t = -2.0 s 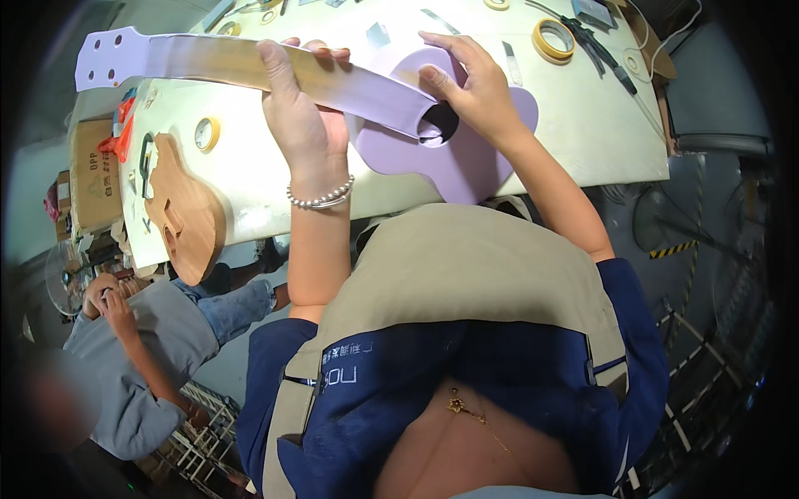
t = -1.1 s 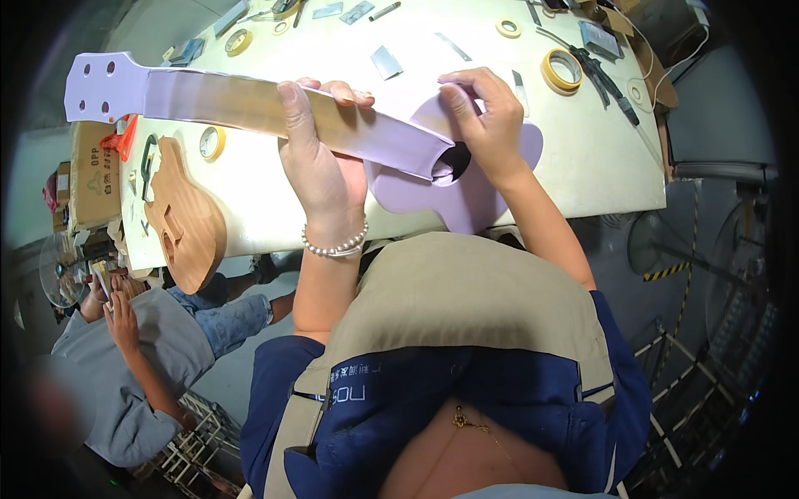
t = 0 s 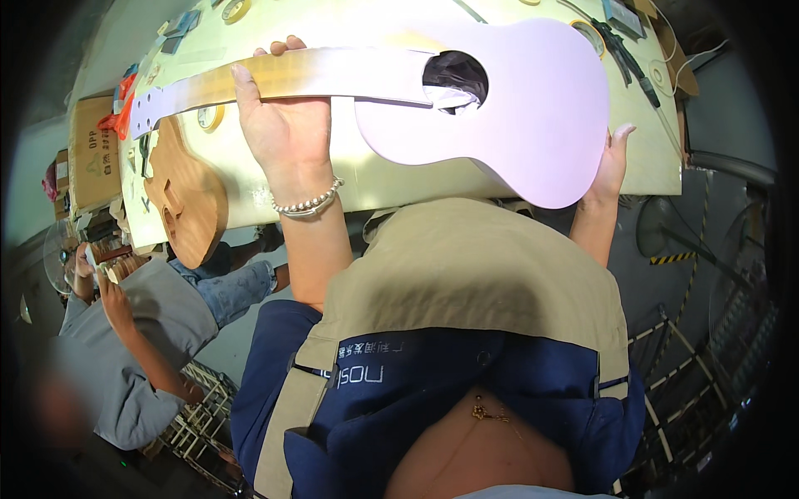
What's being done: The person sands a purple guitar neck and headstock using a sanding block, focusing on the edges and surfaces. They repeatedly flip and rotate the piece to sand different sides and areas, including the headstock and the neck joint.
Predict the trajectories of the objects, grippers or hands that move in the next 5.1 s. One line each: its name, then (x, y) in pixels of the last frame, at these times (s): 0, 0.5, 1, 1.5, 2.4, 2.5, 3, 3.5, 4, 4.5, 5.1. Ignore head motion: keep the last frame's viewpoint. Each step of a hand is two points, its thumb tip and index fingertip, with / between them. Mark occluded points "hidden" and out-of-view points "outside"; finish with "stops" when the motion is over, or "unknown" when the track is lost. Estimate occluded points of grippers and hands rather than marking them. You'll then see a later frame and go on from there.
purple ukulele: (418, 81) (409, 82) (408, 78) (422, 84) (414, 76) (413, 76) (415, 85) (412, 59) (421, 63) (418, 84) (430, 48)
left hand: (231, 73)/(257, 58) (243, 76)/(262, 63) (242, 78)/(262, 62) (216, 69)/(253, 42) (260, 75)/(285, 52) (263, 75)/(287, 54) (293, 81)/(311, 74) (278, 66)/(296, 64) (265, 62)/(274, 59) (262, 64)/(277, 60) (281, 64)/(294, 60)
right hand: (628, 123)/(577, 97) (639, 120)/(579, 84) (641, 120)/(583, 82) (606, 121)/(574, 106) (536, 153)/(580, 113) (536, 155)/(583, 113) (536, 167)/(604, 100) (533, 161)/(592, 89) (534, 158)/(591, 97) (589, 159)/(585, 108) (606, 171)/(579, 88)

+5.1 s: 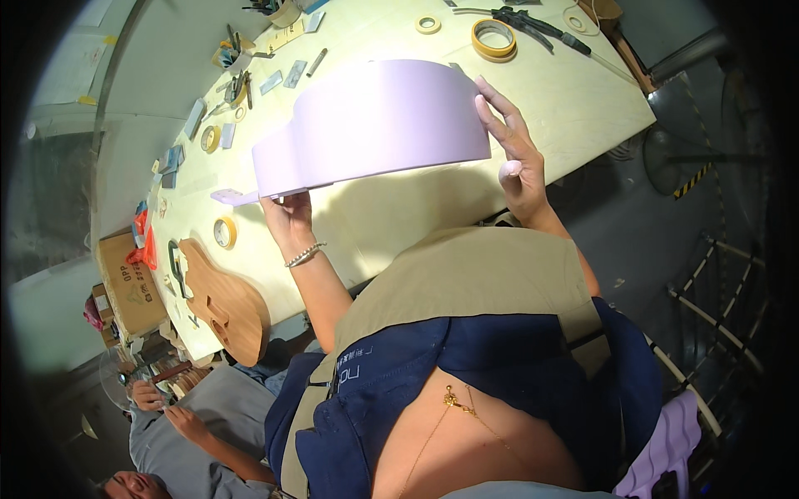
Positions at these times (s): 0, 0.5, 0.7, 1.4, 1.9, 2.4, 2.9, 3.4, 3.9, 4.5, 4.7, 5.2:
purple ukulele: (356, 131) (351, 166) (344, 184) (339, 152) (338, 165) (344, 168) (339, 167) (361, 147) (364, 148) (365, 158) (364, 156) (373, 161)
left hand: (260, 183)/(270, 175) (244, 180)/(246, 179) (247, 185)/(240, 186) (308, 146)/(286, 113) (258, 193)/(274, 180) (256, 188)/(272, 167) (268, 197)/(264, 157) (263, 193)/(290, 155) (268, 193)/(293, 156) (262, 196)/(269, 158) (261, 207)/(257, 163) (245, 247)/(244, 153)
right hand: (514, 164)/(471, 102) (466, 170)/(471, 119) (460, 173)/(466, 122) (464, 152)/(471, 93) (501, 128)/(464, 117) (517, 136)/(489, 121) (503, 138)/(498, 109) (524, 123)/(506, 110) (518, 123)/(500, 110) (510, 124)/(492, 115) (506, 123)/(488, 115) (495, 125)/(479, 120)

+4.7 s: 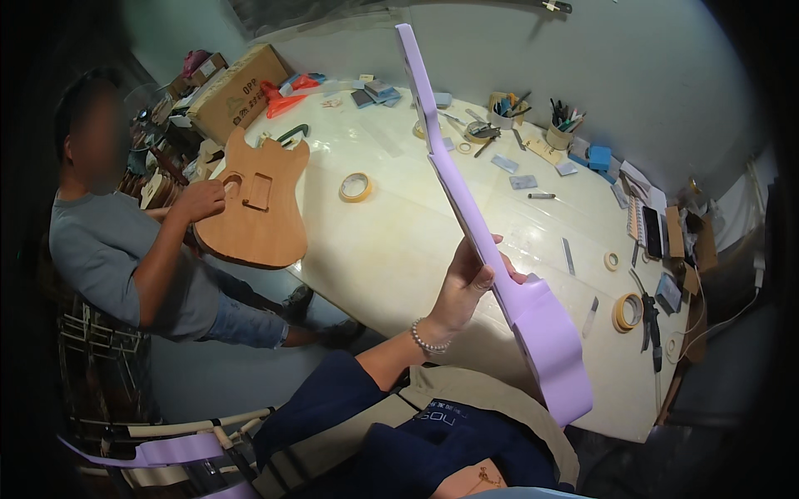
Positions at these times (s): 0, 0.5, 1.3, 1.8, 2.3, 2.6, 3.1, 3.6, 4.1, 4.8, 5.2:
purple ukulele: (518, 299) (521, 309) (503, 321) (513, 313) (528, 313) (542, 317) (562, 396) (563, 417) (532, 335) (537, 362) (526, 359)
left hand: (485, 269)/(495, 232) (470, 286)/(505, 222) (463, 287)/(455, 294) (425, 225)/(457, 202) (412, 176)/(416, 154) (437, 182)/(432, 148) (568, 181)/(576, 181) (633, 233)/(633, 236) (630, 250)/(626, 255) (557, 373)/(529, 370) (539, 361)/(507, 366)
right hand: (581, 366)/(577, 350) (575, 361)/(569, 346) (576, 364)/(569, 351) (582, 369)/(574, 356) (585, 382)/(578, 368) (593, 406)/(588, 390) (565, 461)/(570, 438) (546, 485)/(554, 463) (538, 392)/(514, 374) (616, 468)/(628, 424) (621, 450)/(626, 403)

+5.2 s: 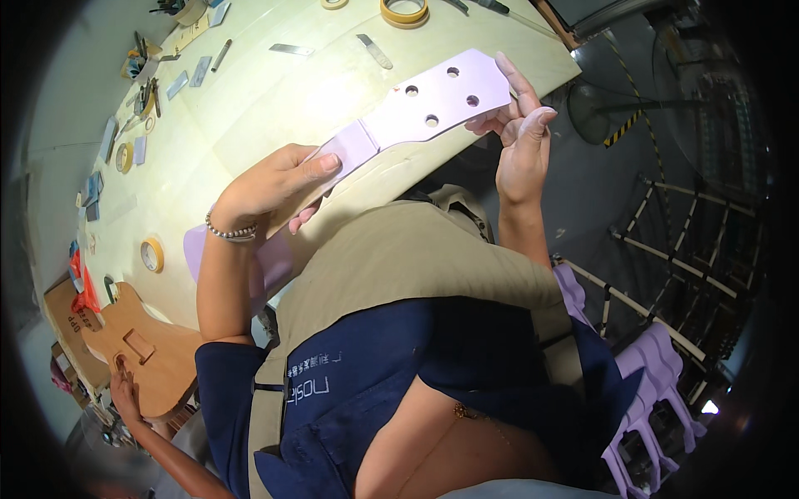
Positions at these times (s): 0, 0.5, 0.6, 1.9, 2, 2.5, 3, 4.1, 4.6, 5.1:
purple ukulele: (318, 175) (309, 182) (294, 194) (263, 247) (258, 244) (284, 197) (308, 194) (305, 197) stops
gray sanding block: (177, 84) (177, 84) (177, 84) (207, 79) (265, 74) (392, 143) (391, 149) (364, 165) (360, 171) (386, 142)
left hand: (338, 154)/(334, 191) (326, 168)/(326, 197) (322, 170)/(322, 198) (333, 171)/(313, 194) (331, 170)/(310, 193) (314, 166)/(294, 193) (336, 191)/(311, 184) (335, 196)/(336, 181) stops
right hand: (560, 110)/(498, 60) (432, 111)/(470, 57) (417, 109)/(448, 65) (218, 82)/(231, 72) (274, 76)/(286, 68) (411, 147)/(405, 138) (382, 172)/(386, 145) (367, 184)/(368, 165) (357, 192)/(360, 171) (373, 174)/(376, 151)

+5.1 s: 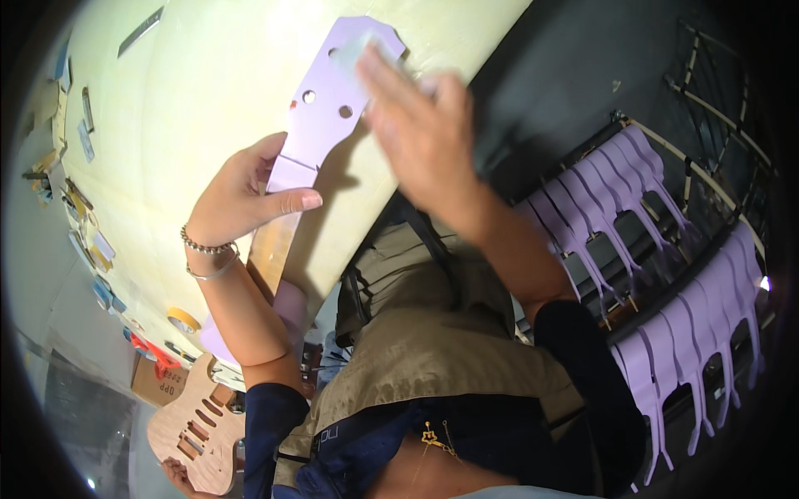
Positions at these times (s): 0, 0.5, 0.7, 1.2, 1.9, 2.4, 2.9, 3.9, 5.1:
purple ukulele: (277, 225) (277, 228) (277, 228) (278, 232) (281, 235) (283, 237) (282, 239) (277, 231) (261, 276)
gray sanding block: (362, 62) (376, 37) (357, 76) (346, 110) (375, 35) (356, 67) (335, 93) hidden (493, 80)
left hand: (320, 202)/(314, 155) (319, 203)/(312, 155) (320, 204)/(313, 155) (321, 204)/(313, 157) (324, 203)/(313, 156) (322, 204)/(314, 149) (323, 205)/(314, 147) (316, 192)/(287, 92) (349, 148)/(338, 106)
right hand: (367, 124)/(353, 85) (375, 104)/(366, 65) (370, 122)/(361, 80) (368, 134)/(353, 97) (378, 106)/(367, 60) (385, 114)/(365, 76) (373, 128)/(353, 97) (472, 27)/(478, 13) (538, 32)/(472, 43)

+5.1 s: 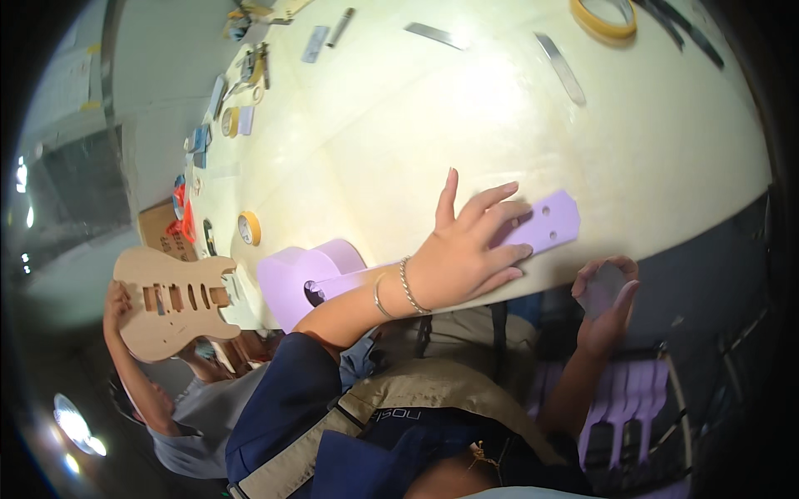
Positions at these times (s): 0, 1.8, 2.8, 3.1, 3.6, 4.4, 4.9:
purple ukulele: (381, 274) (402, 272) (424, 264) (426, 265) (427, 263) (431, 269) (433, 270)
gray sanding block: (602, 288) (514, 203) (548, 241) (553, 243) (563, 238) (553, 245) (547, 249)
left hand: (509, 262)/(526, 237) (473, 189)/(477, 149) (468, 253)/(506, 197) (465, 252)/(508, 198) (467, 256)/(508, 201) (469, 257)/(513, 204) (472, 260)/(517, 206)
right hand: (641, 282)/(608, 259) (522, 229)/(524, 196) (529, 256)/(538, 236) (531, 256)/(541, 236) (542, 250)/(552, 233) (533, 254)/(552, 235) (538, 259)/(554, 243)

